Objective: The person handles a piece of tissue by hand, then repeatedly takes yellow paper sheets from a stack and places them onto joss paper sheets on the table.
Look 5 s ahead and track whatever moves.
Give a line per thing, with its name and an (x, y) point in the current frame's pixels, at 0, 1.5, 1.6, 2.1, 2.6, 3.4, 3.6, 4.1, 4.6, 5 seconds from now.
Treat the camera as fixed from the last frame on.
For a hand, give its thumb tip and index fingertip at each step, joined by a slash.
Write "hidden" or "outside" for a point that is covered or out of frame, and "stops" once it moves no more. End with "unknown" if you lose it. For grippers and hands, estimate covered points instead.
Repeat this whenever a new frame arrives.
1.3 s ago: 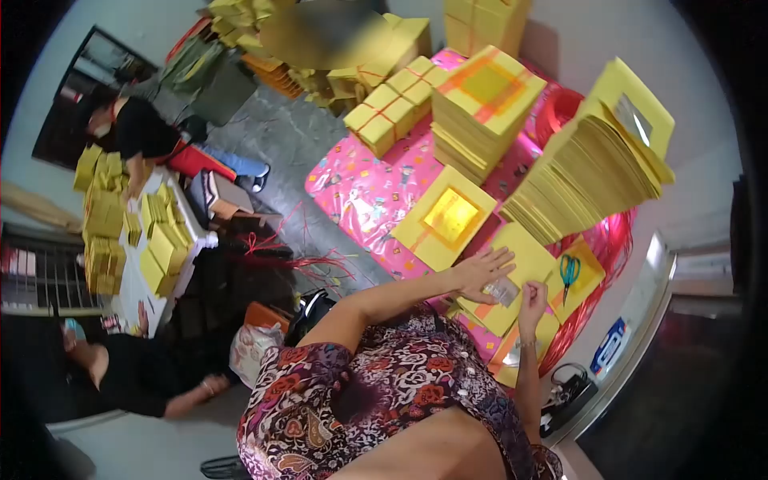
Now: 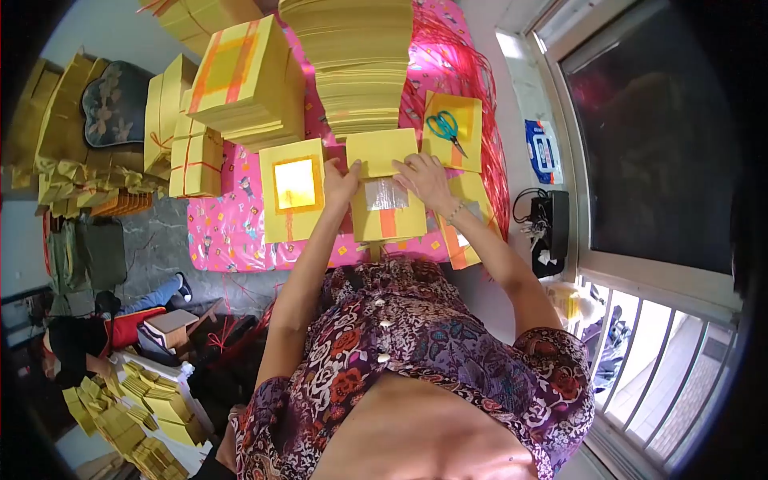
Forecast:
white tissue: (542, 256) hidden (569, 257) (565, 261) (482, 215) (341, 198) (330, 201) (315, 206) (309, 201) (317, 198)
yellow joss paper with silver foil: (384, 168) (458, 197) stops
left hand: (359, 163)/(340, 161) (389, 225)/(390, 218) (394, 228)/(400, 220) (410, 239)/(419, 231) (418, 203)/(431, 199) (348, 195)/(343, 182) (342, 198)/(338, 185) (342, 204)/(344, 196) (327, 200)/(334, 203) (318, 199)/(319, 186)
right hand: (398, 180)/(398, 164) (527, 252)/(534, 243) (538, 262)/(548, 257) (539, 260)/(541, 256) (460, 217)/(452, 215) (367, 199)/(366, 185) (365, 187)/(364, 180) (349, 188)/(351, 181) (345, 178)/(349, 180) (352, 164)/(355, 173)

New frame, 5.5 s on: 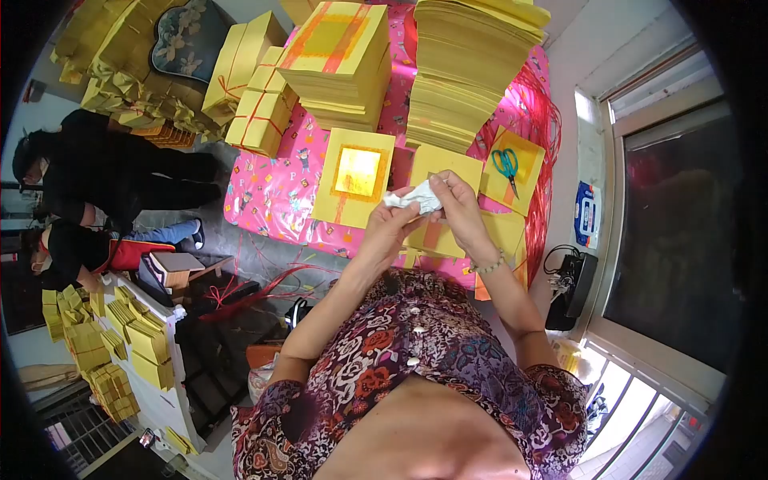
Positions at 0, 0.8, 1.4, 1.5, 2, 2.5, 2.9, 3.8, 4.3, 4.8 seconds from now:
white tissue: (416, 198) (405, 190) (392, 190) (391, 185) (389, 183) (391, 183) (377, 191) (341, 216) outside hidden
left hand: (414, 203)/(418, 192) (374, 202)/(387, 195) (371, 189)/(377, 187) (371, 187)/(377, 188) (370, 195)/(377, 190) (383, 198)/(380, 188) (369, 199)/(359, 182) (331, 229)/(322, 207) outside outside
right hand: (433, 178)/(427, 188) (419, 183)/(417, 176) (406, 190)/(406, 189) (412, 182)/(413, 182) (387, 203)/(383, 200) (392, 195)/(396, 193) (392, 194)/(392, 190) (351, 216)/(342, 203) (510, 145)/(570, 121) unknown

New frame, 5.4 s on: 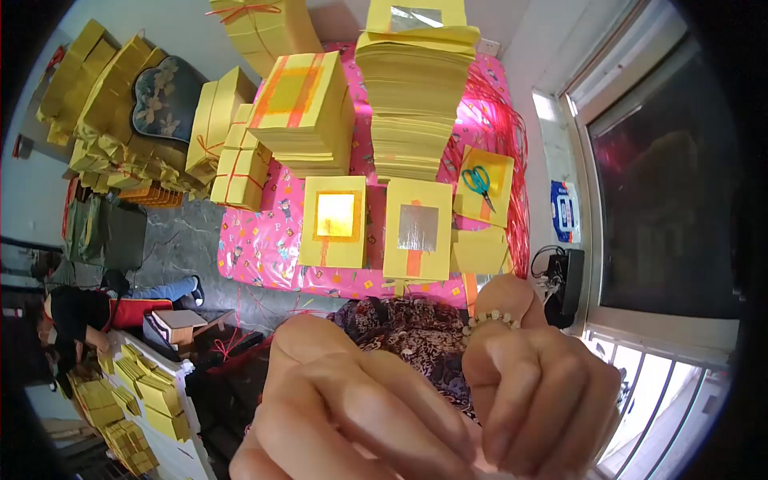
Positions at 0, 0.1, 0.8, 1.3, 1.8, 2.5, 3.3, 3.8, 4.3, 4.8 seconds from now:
white tissue: hidden hidden hidden (540, 291) (554, 311) hidden hidden hidden hidden hidden
left hand: outside outside outside/(480, 473) (534, 300)/(546, 287) (449, 278)/(456, 269) (421, 263)/(425, 252) (398, 282)/(393, 246) (395, 280)/(388, 243) (394, 281)/(391, 244) (397, 284)/(389, 235)
right hand: outside outside (573, 463)/(551, 472) (537, 302)/(549, 298) (553, 317)/(557, 314) (540, 314)/(560, 316) (433, 228)/(439, 202) (415, 195)/(423, 180) (411, 199)/(419, 186) (438, 199)/(455, 184)

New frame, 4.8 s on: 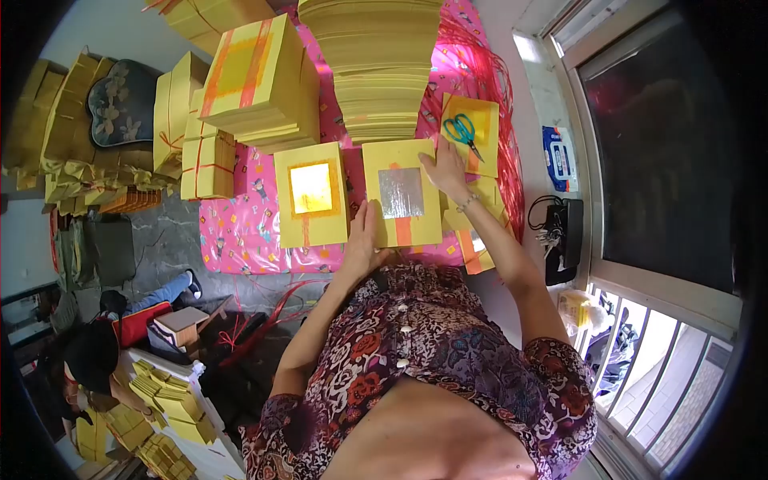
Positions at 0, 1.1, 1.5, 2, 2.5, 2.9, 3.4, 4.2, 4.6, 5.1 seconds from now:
left hand: (388, 251)/(372, 201) (382, 252)/(377, 207) (388, 251)/(393, 214) (389, 237)/(386, 233) (389, 231)/(387, 231) (392, 227)/(389, 218) (410, 209)/(406, 170) (414, 214)/(405, 175) (422, 217)/(413, 179) (424, 223)/(413, 182)
right hand: (421, 154)/(438, 135) (418, 153)/(430, 134) (418, 229)/(419, 208) (420, 236)/(425, 231) (419, 228)/(421, 226) (416, 209)/(423, 206) (411, 140)/(418, 140) (397, 151)/(396, 142) stops

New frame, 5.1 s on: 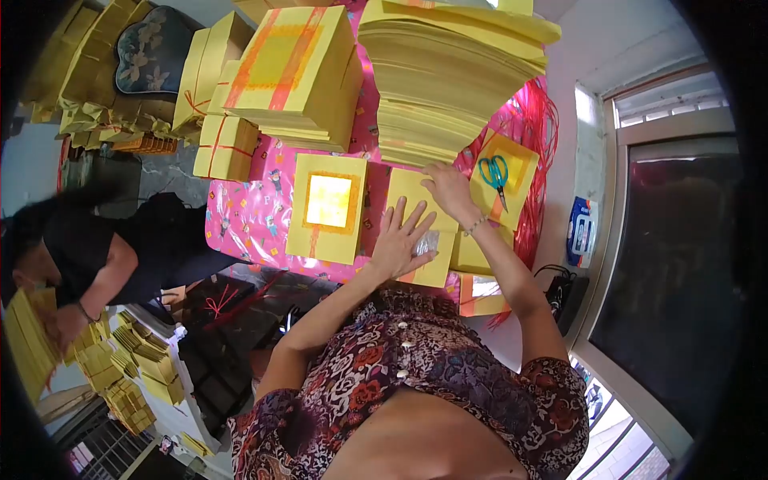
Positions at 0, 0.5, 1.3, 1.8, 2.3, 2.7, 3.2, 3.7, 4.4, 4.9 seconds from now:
yellow joss paper with silver foil: (422, 220) (422, 219) (425, 219) (427, 209) (490, 205) (513, 310) (472, 245) (467, 243) (473, 259) (473, 259)
left hand: (434, 254)/(432, 213) (434, 258)/(434, 216) (418, 252)/(417, 208) (408, 215)/(421, 200) (457, 250)/(477, 241) (452, 300)/(458, 274) (451, 292)/(453, 261) (450, 297)/(457, 268) (390, 269)/(398, 254) (393, 267)/(396, 257)
right hand: (424, 183)/(426, 173) (440, 230)/(446, 226) (437, 233)/(444, 224) (436, 225)/(440, 206) (504, 217)/(500, 206) (516, 305)/(516, 278) (488, 252)/(490, 240) (483, 248)/(494, 239) (423, 271)/(427, 255) (426, 271)/(430, 265)

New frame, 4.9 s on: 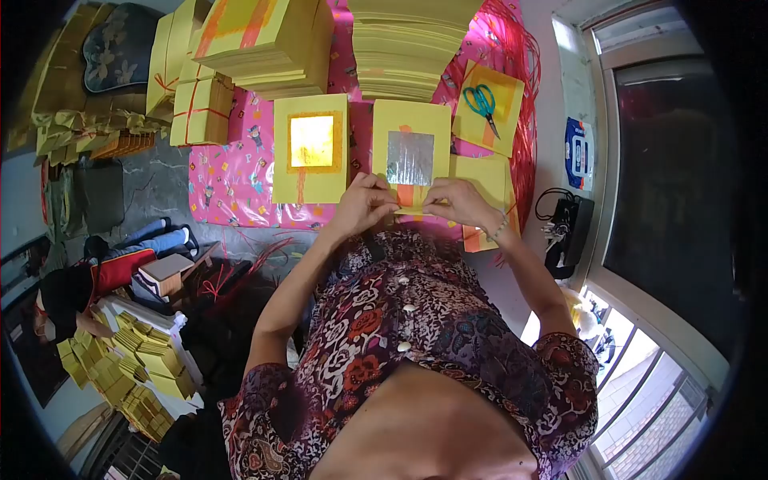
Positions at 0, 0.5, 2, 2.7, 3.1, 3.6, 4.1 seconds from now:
left hand: (392, 211)/(393, 199) (397, 206)/(394, 201) (433, 179)/(436, 137) (436, 180)/(436, 140) (438, 184)/(435, 140) (443, 191)/(437, 139) (441, 194)/(431, 137)
right hand: (429, 212)/(433, 205) (428, 206)/(436, 204) (422, 109)/(419, 101) (421, 111)/(416, 102) (421, 113)/(415, 104) (446, 138)/(448, 133) (441, 161)/(447, 156)

